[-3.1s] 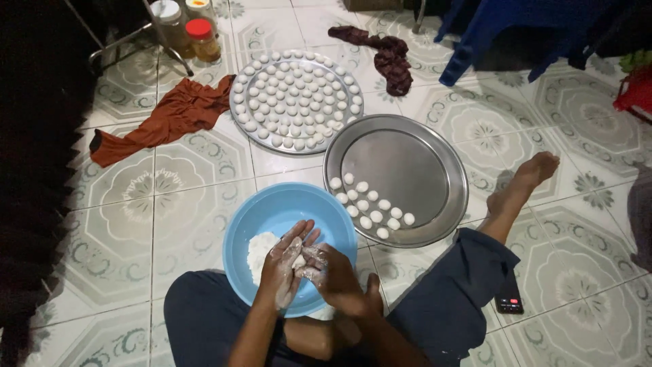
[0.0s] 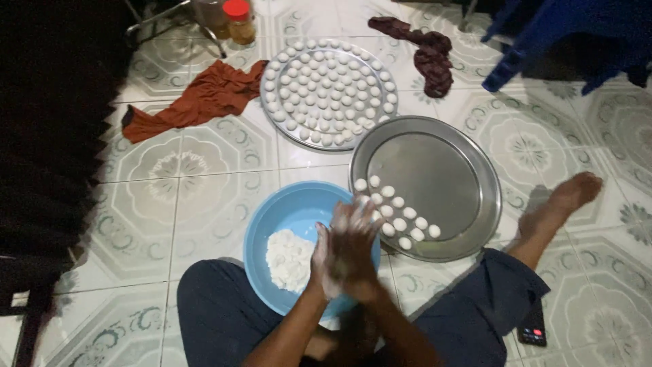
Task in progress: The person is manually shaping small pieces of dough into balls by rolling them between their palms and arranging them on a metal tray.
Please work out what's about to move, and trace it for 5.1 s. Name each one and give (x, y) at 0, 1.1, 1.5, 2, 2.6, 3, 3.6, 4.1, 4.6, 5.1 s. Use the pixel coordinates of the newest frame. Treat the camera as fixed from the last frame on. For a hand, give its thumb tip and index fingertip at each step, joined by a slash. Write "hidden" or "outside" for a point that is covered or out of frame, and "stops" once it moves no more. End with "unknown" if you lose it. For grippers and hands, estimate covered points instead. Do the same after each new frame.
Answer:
blue plastic basin: (311, 250) (311, 250) (311, 250) (311, 250) (311, 250) (311, 250) (311, 250) (311, 250) (312, 225) (310, 211)
large lump of white dough: (289, 260) (289, 260) (289, 260) (306, 263) stops
small white dough ball: hidden hidden hidden hidden hidden (320, 245) (331, 256) (304, 252) (299, 260) (325, 276)
left hand: (322, 231)/(342, 231) (299, 224)/(327, 220) (280, 223)/(305, 221) (269, 225)/(282, 218) (282, 227)/(291, 221) (287, 231)/(291, 225) (302, 230)/(335, 218) (300, 230)/(310, 215) (289, 231)/(305, 214) (316, 242)/(334, 227)
right hand: (330, 232)/(354, 196) (428, 264)/(440, 249) (430, 260)/(435, 248) (333, 259)/(332, 244) (311, 260)/(309, 245) (322, 248)/(319, 241) (333, 270)/(336, 255) (340, 291)/(340, 269) (345, 274)/(340, 268) (363, 236)/(363, 238)

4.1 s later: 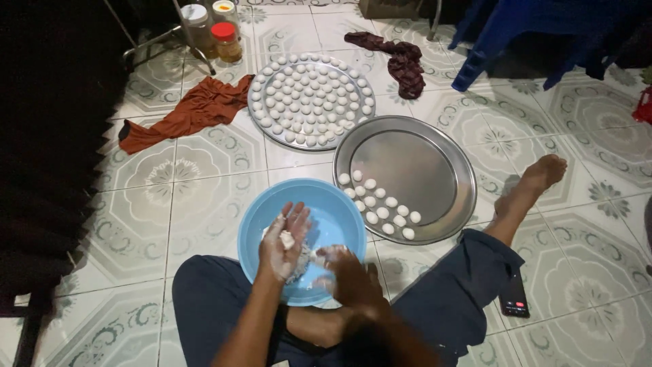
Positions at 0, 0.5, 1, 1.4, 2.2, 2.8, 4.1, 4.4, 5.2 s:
blue plastic basin: (302, 242) (296, 218) (296, 208) (304, 203) (291, 253) stops
small white dough ball: (286, 240) (280, 244) (304, 255) (336, 238) (341, 212) (347, 222) hidden hidden hidden
left hand: (281, 218)/(291, 205) (269, 216)/(284, 201) (291, 220)/(308, 208) (324, 202)/(343, 189) (324, 190)/(350, 182) (344, 214)/(359, 207) (340, 211)/(362, 209) (341, 216)/(362, 210) (338, 202)/(358, 199)
right hand: (324, 278)/(322, 256) (329, 263)/(324, 258) (345, 227)/(346, 230) (347, 238)/(345, 229) (371, 277)/(360, 264) (346, 243)/(350, 230) (345, 225)/(353, 210) (344, 216)/(358, 193) (402, 241)/(414, 227)

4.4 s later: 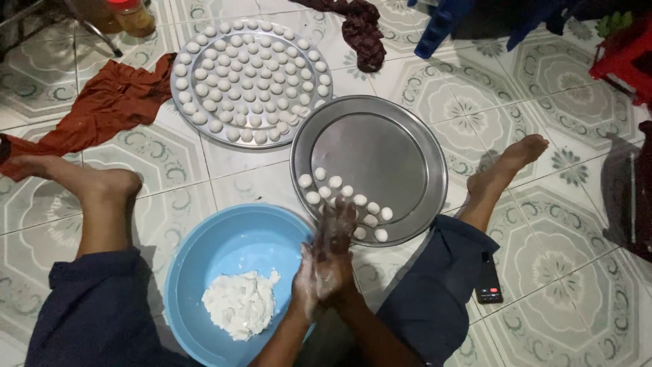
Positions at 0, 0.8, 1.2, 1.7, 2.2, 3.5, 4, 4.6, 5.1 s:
large lump of white dough: (239, 304) (239, 304) (239, 304) (239, 304) (239, 304) (206, 339) (211, 344) (172, 366) (172, 366)
small white dough ball: hidden hidden (399, 232) (395, 235) (353, 253) stops
left hand: (298, 245)/(321, 228) (292, 223)/(315, 211) (246, 231)/(271, 220) (208, 242)/(235, 232) (202, 246)/(229, 237) (190, 259)/(200, 251) (205, 256)/(214, 252) (221, 263)/(229, 250) (230, 274)/(248, 248)
right hand: (302, 253)/(314, 226) (371, 252)/(381, 232) (400, 239)/(403, 228) (404, 241)/(401, 230) (411, 244)/(402, 219) (246, 312)/(234, 288) (243, 311)/(238, 293) (269, 274)/(263, 267) (265, 281)/(263, 270)

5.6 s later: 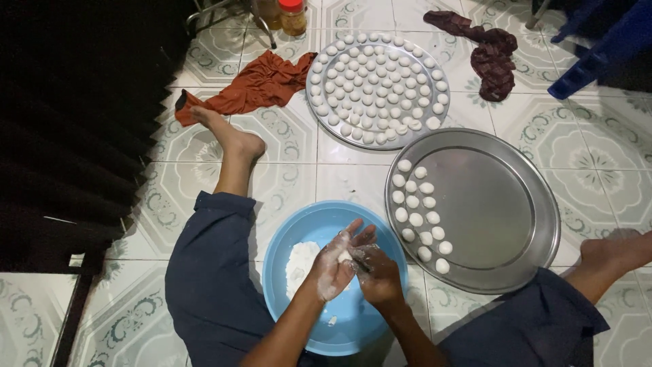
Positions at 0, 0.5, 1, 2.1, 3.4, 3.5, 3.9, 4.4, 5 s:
small white dough ball: (344, 257) (317, 240) (330, 249) hidden (395, 254) (432, 220) (446, 191) (442, 185) (443, 183)
left hand: (343, 234)/(359, 221) (309, 220)/(327, 208) (317, 226)/(342, 218) (202, 99)/(216, 114) (260, 165)/(295, 155) (319, 205)/(350, 195) (302, 207)/(329, 202) (297, 211)/(318, 206) (303, 231)/(302, 219)
right hand: (352, 268)/(353, 253) (345, 278)/(341, 272) (356, 247)/(364, 223) (354, 257)/(366, 222) (395, 260)/(398, 247) (431, 235)/(440, 221) (447, 193)/(449, 186) (445, 190)/(448, 181) (332, 254)/(327, 246)

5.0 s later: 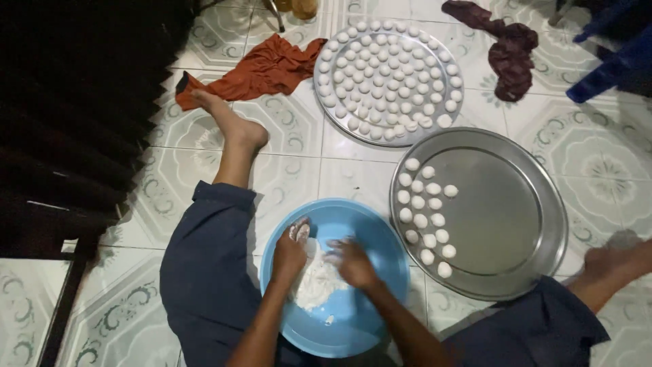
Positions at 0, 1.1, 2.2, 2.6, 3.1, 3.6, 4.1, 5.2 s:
small white dough ball: hidden (323, 238) (350, 257) (347, 263) (362, 270) (341, 270) (311, 255) hidden
left hand: (306, 234)/(304, 222) (306, 236)/(307, 225) (330, 280)/(334, 258) (328, 271)/(329, 255) (320, 272)/(323, 251) (347, 267)/(358, 238) (304, 233)/(322, 219) (364, 254)/(378, 233)
right hand: (333, 259)/(329, 250) (321, 248)/(329, 240) (338, 267)/(336, 261) (348, 275)/(346, 259) (369, 274)/(369, 260) (347, 285)/(345, 267) (349, 272)/(353, 265) (364, 289)/(377, 251)

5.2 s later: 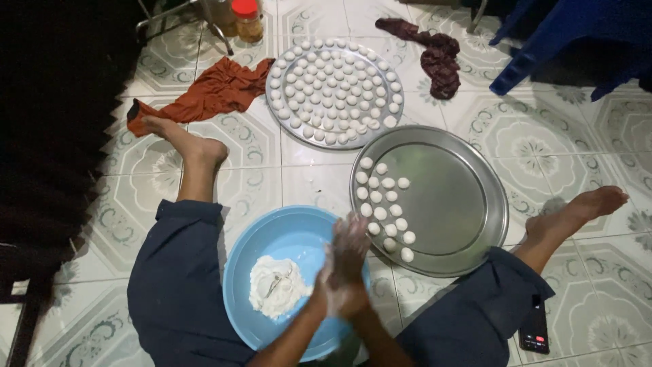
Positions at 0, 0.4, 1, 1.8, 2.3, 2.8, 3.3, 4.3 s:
small white dough ball: hidden hidden hidden (415, 212) (403, 191) stops
left hand: (326, 246)/(338, 224) (319, 244)/(338, 219) (336, 258)/(336, 232) (294, 213)/(315, 200) (254, 228)/(275, 219) (253, 230)/(270, 222) (257, 233)/(261, 226) (313, 267)/(312, 238)
right hand: (326, 273)/(333, 236) (339, 260)/(352, 242) (323, 270)/(335, 228) (405, 216)/(420, 208) (402, 196)/(410, 186) (407, 199)/(418, 189) (283, 283)/(280, 261) (316, 252)/(310, 236)

